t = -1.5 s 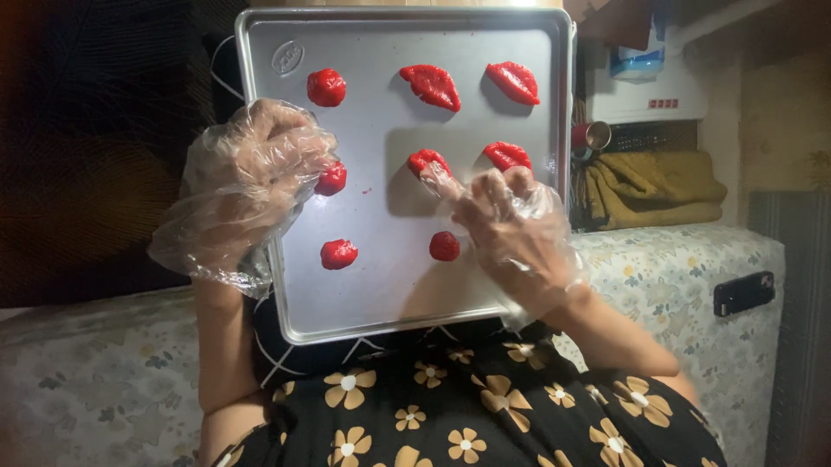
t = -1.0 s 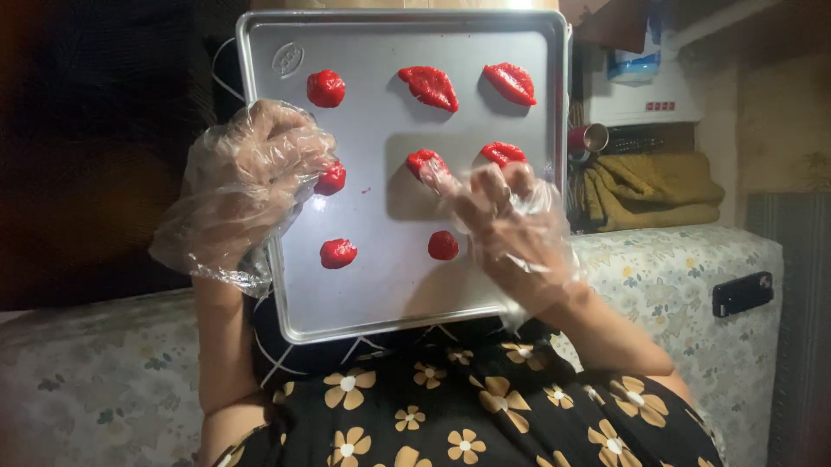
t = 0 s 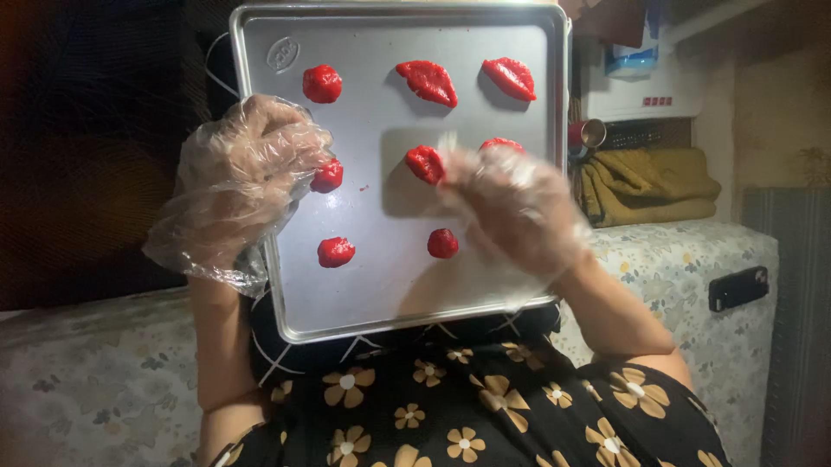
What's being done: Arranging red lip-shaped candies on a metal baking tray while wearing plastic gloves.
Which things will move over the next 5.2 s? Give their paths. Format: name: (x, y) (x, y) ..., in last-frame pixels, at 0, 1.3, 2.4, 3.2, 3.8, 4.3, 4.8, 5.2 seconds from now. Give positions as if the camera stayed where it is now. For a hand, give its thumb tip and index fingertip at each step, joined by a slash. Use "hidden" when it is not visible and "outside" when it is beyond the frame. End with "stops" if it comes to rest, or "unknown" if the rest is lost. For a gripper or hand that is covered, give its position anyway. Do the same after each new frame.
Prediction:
right hand: (445, 188)/(448, 156) (484, 172)/(422, 151) (482, 196)/(441, 184) (453, 183)/(445, 164) (466, 196)/(449, 180) (482, 165)/(410, 161) (420, 154)/(401, 141) (420, 120)/(412, 154)

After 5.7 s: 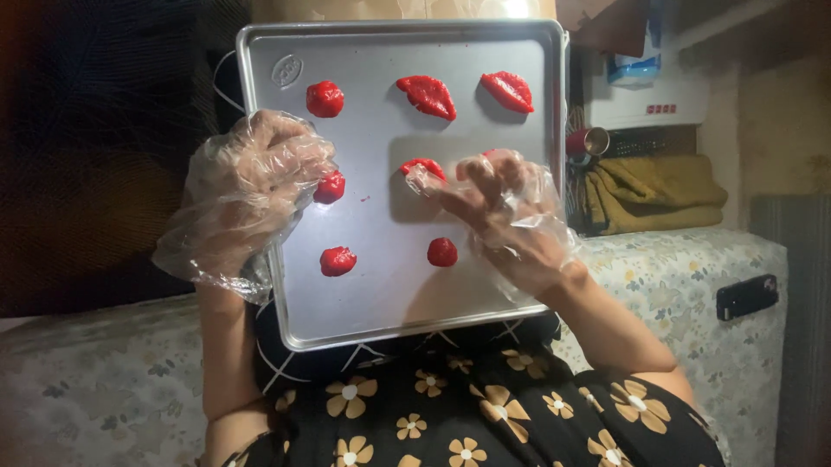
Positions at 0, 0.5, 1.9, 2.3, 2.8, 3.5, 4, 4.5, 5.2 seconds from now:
right hand: (467, 228)/(433, 191) (520, 186)/(440, 147) (513, 220)/(456, 201) (443, 210)/(439, 151) (426, 175)/(410, 161) (475, 220)/(444, 196) (487, 209)/(436, 181) (488, 154)/(446, 123) (458, 201)/(425, 170)

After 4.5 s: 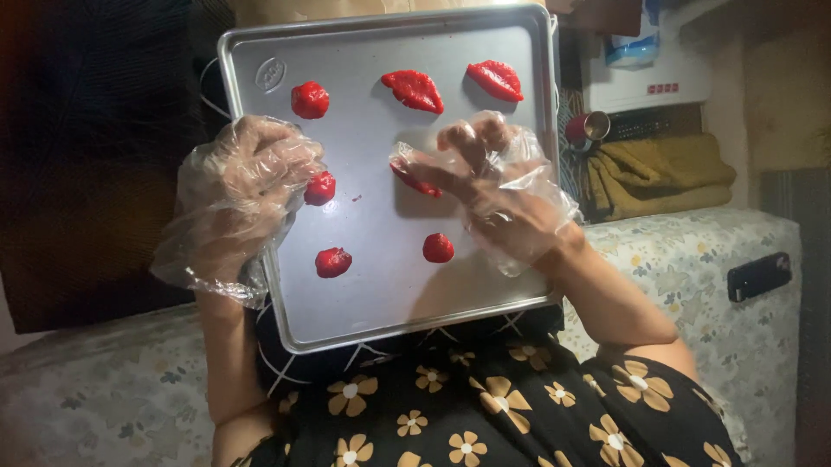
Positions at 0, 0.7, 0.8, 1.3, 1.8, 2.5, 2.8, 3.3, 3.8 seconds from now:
red lip-shaped candy: (415, 178) (415, 174) (415, 172) (416, 174) (415, 175) (415, 175) (410, 172) (398, 169) (413, 174)
right hand: (477, 146)/(432, 118) (451, 196)/(415, 167) (464, 183)/(425, 164) (504, 153)/(449, 143) (443, 189)/(447, 181) (428, 196)/(431, 154) (414, 196)/(418, 157) (401, 167)/(396, 164) (451, 187)/(401, 160)

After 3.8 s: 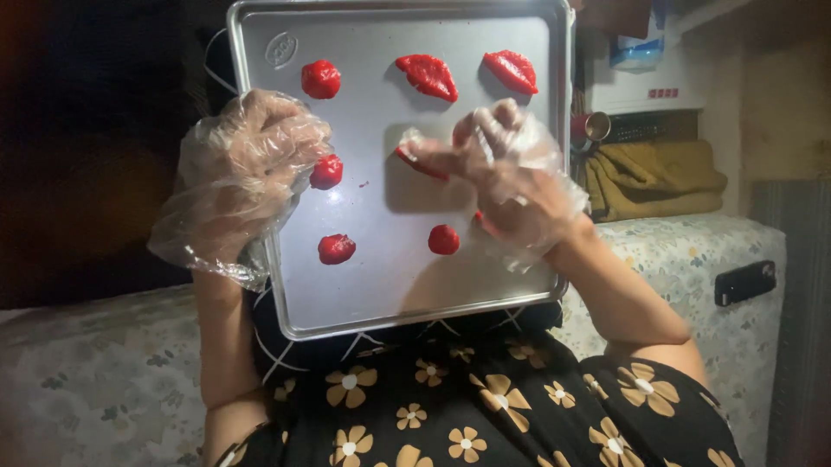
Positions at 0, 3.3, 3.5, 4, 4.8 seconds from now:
right hand: (460, 176)/(410, 146) (560, 223)/(479, 131) (510, 191)/(437, 172) (516, 191)/(447, 177) (460, 170)/(416, 162)

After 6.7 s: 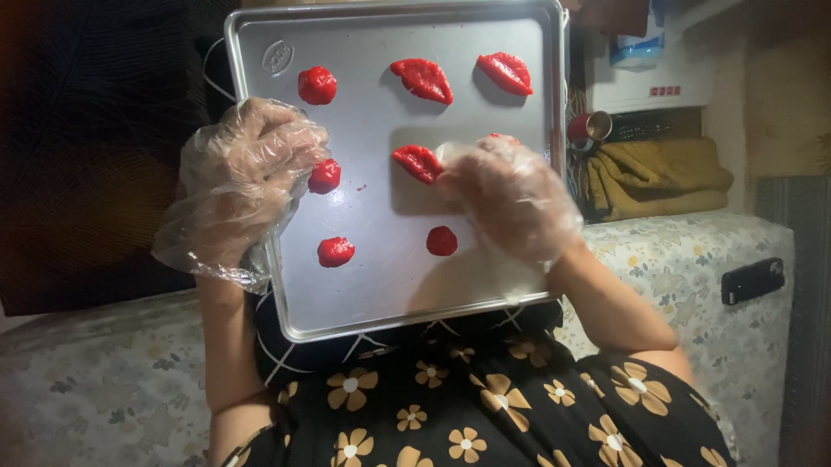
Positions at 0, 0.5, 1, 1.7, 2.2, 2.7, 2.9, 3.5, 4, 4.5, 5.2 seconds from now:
left hand: (313, 145)/(295, 128) (313, 154)/(297, 130) (297, 154)/(299, 132) (636, 196)/(644, 180) (643, 237)/(653, 229) (301, 133)/(293, 125) (319, 156)/(311, 141) (322, 147)/(330, 145) (323, 148)/(330, 145) stops
right hand: (451, 172)/(455, 167) (405, 150)/(436, 155) (448, 191)/(454, 99) (639, 61)/(561, 19) (613, 69)/(572, 2) (463, 246)/(450, 223) (441, 249)/(430, 217) (433, 250)/(420, 223) (431, 254)/(418, 231) (458, 270)/(419, 238) (461, 267)/(436, 235)

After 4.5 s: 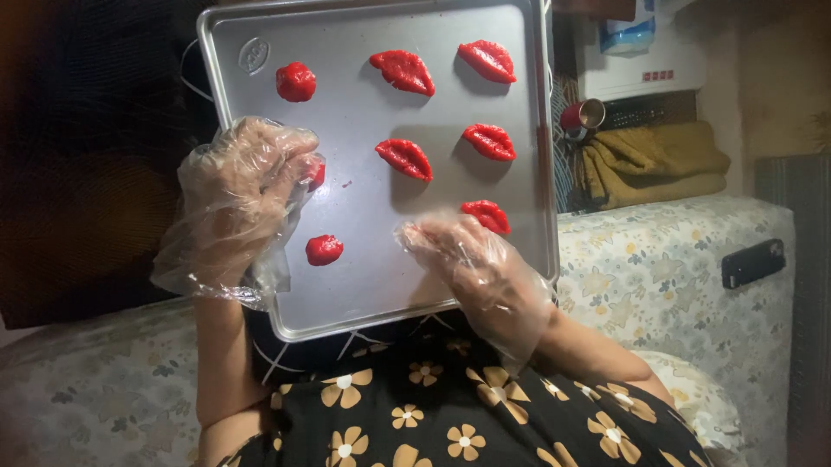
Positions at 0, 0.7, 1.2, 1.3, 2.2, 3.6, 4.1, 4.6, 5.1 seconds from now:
right hand: (449, 267)/(407, 237) (452, 264)/(426, 233) (461, 260)/(416, 243) (464, 261)/(418, 248) (413, 249)/(410, 224) (440, 270)/(409, 248) (449, 251)/(444, 234) (454, 256)/(423, 241) (399, 239)/(398, 225)

